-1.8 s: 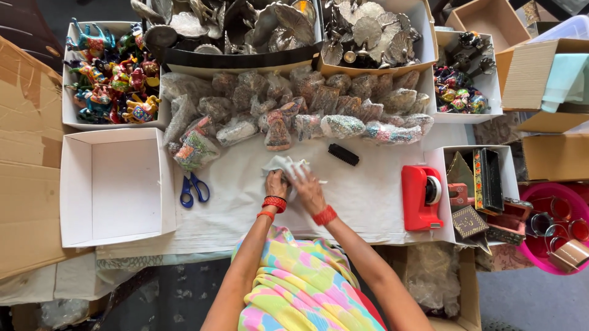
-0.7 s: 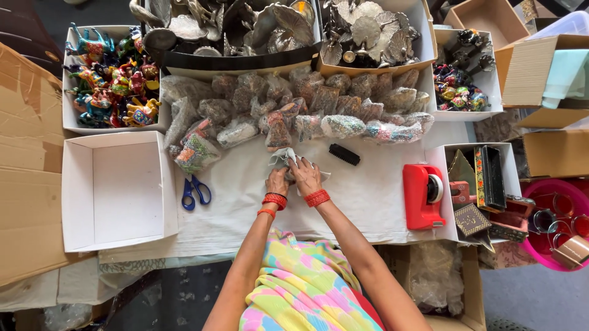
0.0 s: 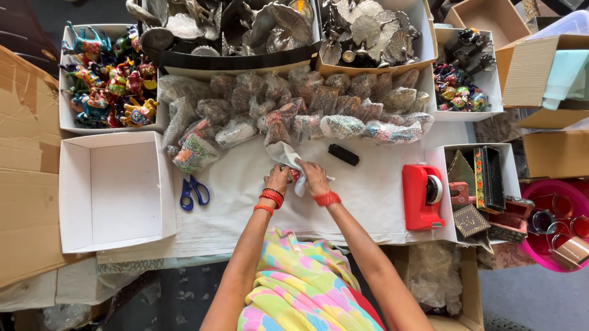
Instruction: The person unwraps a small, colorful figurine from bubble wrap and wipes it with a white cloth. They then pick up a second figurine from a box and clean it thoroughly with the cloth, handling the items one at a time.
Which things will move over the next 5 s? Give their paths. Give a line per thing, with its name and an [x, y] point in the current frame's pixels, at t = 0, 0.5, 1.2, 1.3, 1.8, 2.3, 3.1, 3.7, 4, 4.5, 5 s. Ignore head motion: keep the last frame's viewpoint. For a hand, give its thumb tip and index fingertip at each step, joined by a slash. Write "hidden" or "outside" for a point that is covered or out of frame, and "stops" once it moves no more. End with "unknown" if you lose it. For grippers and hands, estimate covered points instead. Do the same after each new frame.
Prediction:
white wiping cloth: [291, 161] [295, 161] [296, 155] [296, 155] [293, 160] [292, 168] [303, 181] [334, 180] [332, 181] [313, 184] [300, 165]
left hand: [287, 178]/[289, 168] [286, 177]/[291, 171] [295, 184]/[285, 178] [296, 185]/[285, 178] [291, 183]/[286, 178] [291, 183]/[287, 180] [294, 187]/[287, 183] [299, 186]/[287, 177] [299, 187]/[293, 169] [306, 187]/[300, 171] [298, 184]/[296, 177]
right hand: [309, 178]/[297, 159] [309, 178]/[296, 157] [308, 177]/[300, 154] [305, 180]/[300, 156] [302, 183]/[295, 162] [306, 197]/[294, 178] [315, 209]/[305, 191] [341, 198]/[336, 180] [338, 201]/[333, 181] [326, 196]/[318, 174] [313, 191]/[300, 172]

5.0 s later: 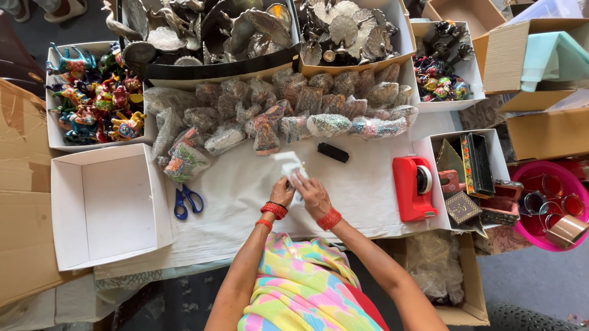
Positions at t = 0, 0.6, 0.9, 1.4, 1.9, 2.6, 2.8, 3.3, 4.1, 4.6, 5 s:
white wiping cloth: [292, 168] [292, 169] [307, 160] [307, 165] [292, 172] [289, 168] [288, 163] [317, 173] [301, 178] [300, 163] [302, 163]
left hand: [293, 187]/[290, 181] [294, 187]/[290, 183] [297, 182]/[291, 170] [281, 177]/[277, 169] [289, 186]/[287, 175] [287, 179]/[287, 173] [290, 182]/[286, 175] [299, 185]/[289, 174] [296, 183]/[290, 174] stops
right hand: [307, 192]/[292, 175] [306, 193]/[290, 179] [320, 177]/[309, 161] [320, 185]/[309, 165] [301, 195]/[288, 178] [302, 191]/[287, 174] [299, 187]/[286, 170] [326, 195]/[329, 173] [312, 204]/[302, 180] [307, 189]/[299, 168] [311, 189]/[300, 167]

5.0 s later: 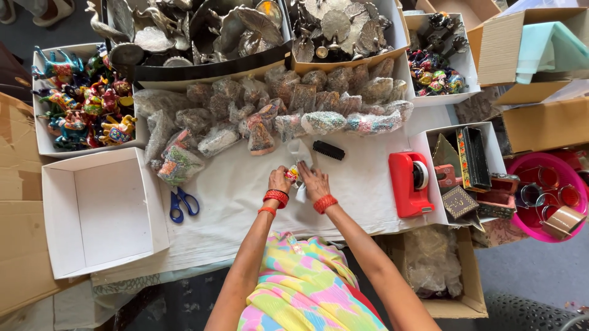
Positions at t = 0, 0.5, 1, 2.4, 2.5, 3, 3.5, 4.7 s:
white wiping cloth: [300, 158] [306, 166] [327, 172] [308, 178] [310, 177] [310, 178] [308, 179] [313, 172]
left hand: [292, 178]/[287, 169] [292, 178]/[286, 171] [289, 186]/[289, 173] [288, 189]/[293, 164] [288, 190]/[294, 163] [292, 187]/[296, 170] [293, 186]/[299, 167] [290, 176]/[288, 158]
right hand: [310, 184]/[298, 162] [317, 192]/[307, 178] [342, 172]/[331, 169] [304, 190]/[310, 178] [309, 188]/[312, 179] [312, 178]/[317, 167] [311, 176]/[319, 171] [322, 163]/[329, 160]

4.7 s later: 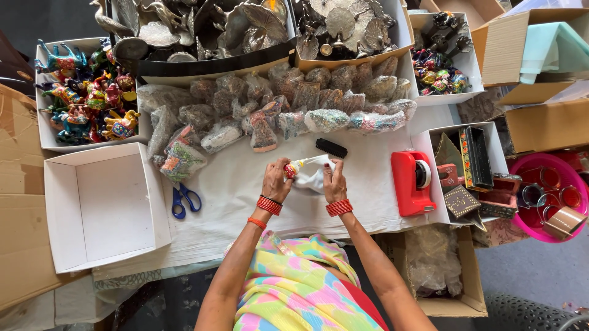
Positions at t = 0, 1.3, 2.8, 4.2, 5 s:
white wiping cloth: [313, 175] [318, 184] [305, 187] [303, 196] [302, 185]
left hand: [290, 178]/[289, 160] [299, 190]/[293, 170] [299, 189]/[293, 168] [295, 191]/[294, 169] [301, 186]/[296, 164]
right hand: [322, 165]/[330, 162] [340, 162]/[333, 157] [312, 168]/[310, 163] [310, 172]/[302, 159] [310, 175]/[308, 158]

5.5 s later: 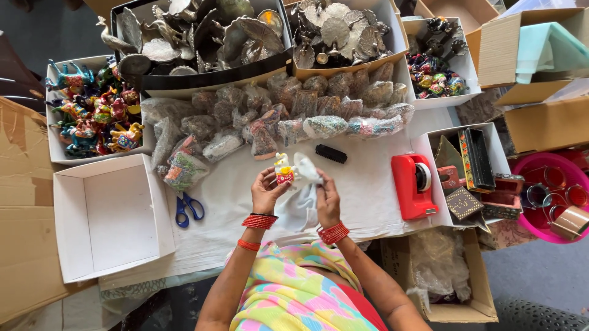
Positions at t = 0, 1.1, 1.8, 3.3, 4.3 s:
white painted elephant figurine: [283, 170] [286, 174] [293, 177] [294, 171] [298, 173]
white wiping cloth: [303, 182] [295, 187] [293, 189] [298, 200] [295, 165]
left hand: [288, 183]/[277, 168] [293, 186]/[280, 170] [299, 188]/[288, 169] [298, 185]/[288, 162] [299, 186]/[294, 166]
right hand: [316, 189]/[314, 171] [300, 198]/[304, 176] [309, 177]/[315, 150] [308, 187]/[320, 161] [310, 177]/[308, 151]

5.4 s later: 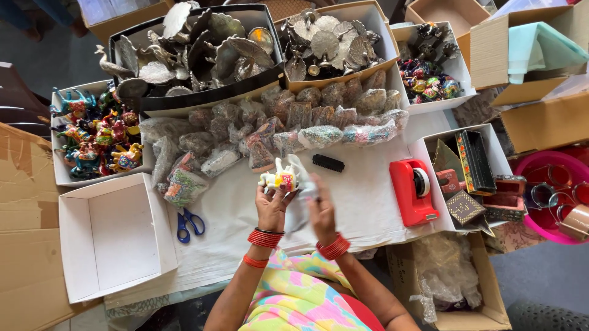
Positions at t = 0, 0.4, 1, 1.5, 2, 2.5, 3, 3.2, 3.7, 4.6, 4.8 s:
white painted elephant figurine: [280, 180] [284, 187] [281, 185] [286, 186] [280, 186] [274, 176] [284, 186] [285, 182] [294, 182] stops
white wiping cloth: [301, 191] [296, 172] [289, 206] [257, 188] [291, 170] [286, 218] [295, 187] [294, 196] [303, 198] stops
left hand: [281, 186]/[275, 176] [296, 196]/[278, 184] [294, 194]/[274, 181] [297, 195]/[276, 184] [289, 191]/[268, 182] [271, 184]/[263, 173] [280, 188]/[285, 178] [279, 186]/[289, 179] [288, 188]/[286, 179] [288, 191]/[281, 177] [290, 194]/[282, 171]
right hand: [313, 199]/[318, 175] [312, 201]/[315, 165] [306, 197]/[309, 163] [300, 197]/[302, 164] [296, 201]/[300, 165] [296, 222]/[285, 201] [307, 193]/[305, 177] [292, 210]/[305, 185] [314, 197]/[313, 187] [312, 185]/[309, 178] [316, 191]/[312, 183]

